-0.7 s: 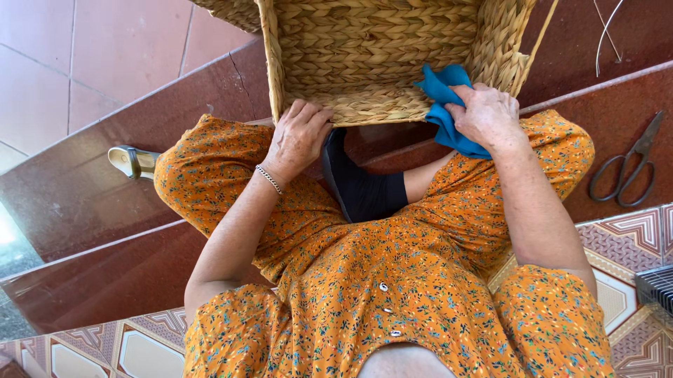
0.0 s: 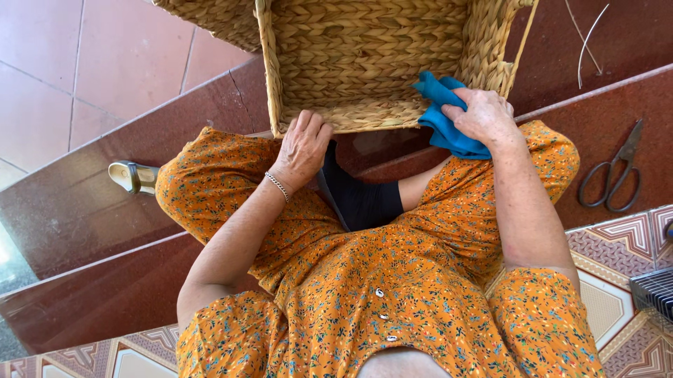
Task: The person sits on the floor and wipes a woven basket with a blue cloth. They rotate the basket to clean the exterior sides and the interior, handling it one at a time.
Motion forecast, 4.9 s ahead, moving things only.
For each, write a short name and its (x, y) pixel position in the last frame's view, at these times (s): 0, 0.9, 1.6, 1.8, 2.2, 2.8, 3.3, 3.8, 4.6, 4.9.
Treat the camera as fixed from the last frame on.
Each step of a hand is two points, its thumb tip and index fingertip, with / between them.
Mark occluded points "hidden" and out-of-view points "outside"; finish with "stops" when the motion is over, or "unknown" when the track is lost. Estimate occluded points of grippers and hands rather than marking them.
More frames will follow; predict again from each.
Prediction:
rectangular woven basket with handle slots: (379, 44) (384, 27) (380, 12) (382, 10) (376, 4) (379, 7) (383, 8) (377, 2) (376, 12) (384, 13)
blue cloth: (445, 113) (459, 91) (292, 26) (308, 24) (424, 3) (419, 45) (289, 26) (426, 9) (422, 63) outside
left hand: (326, 136)/(329, 128) (339, 140)/(328, 129) (349, 128)/(336, 130) (348, 128)/(336, 129) (349, 125)/(338, 127) (349, 126)/(337, 128) (351, 127)/(341, 127) (351, 123)/(341, 124) (351, 125)/(340, 128) (353, 126)/(343, 130)
right hand: (444, 110)/(450, 99) (449, 78)/(454, 58) (310, 72)/(278, 47) (344, 55)/(314, 35) (408, 33)/outside (433, 52)/(416, 37) (301, 61)/(281, 31) (419, 38)/(421, 9) (424, 71)/(420, 64) outside

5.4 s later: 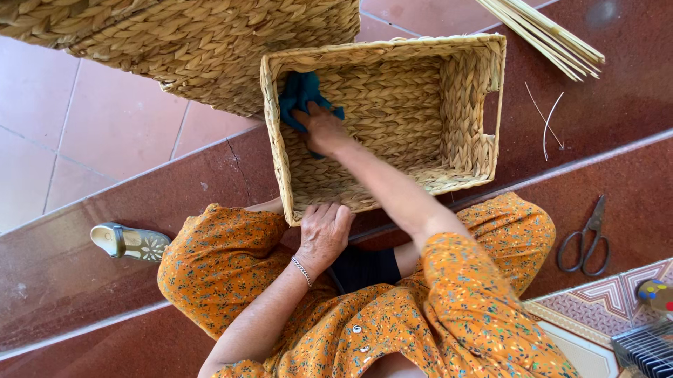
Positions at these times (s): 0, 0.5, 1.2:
blue cloth: (303, 103) (397, 138) (349, 176)
left hand: (352, 216)/(343, 219) (335, 206)/(327, 206) (303, 157)/(285, 129)
right hand: (313, 135)/(298, 112) (394, 159)/(397, 136) (371, 212)/(354, 188)

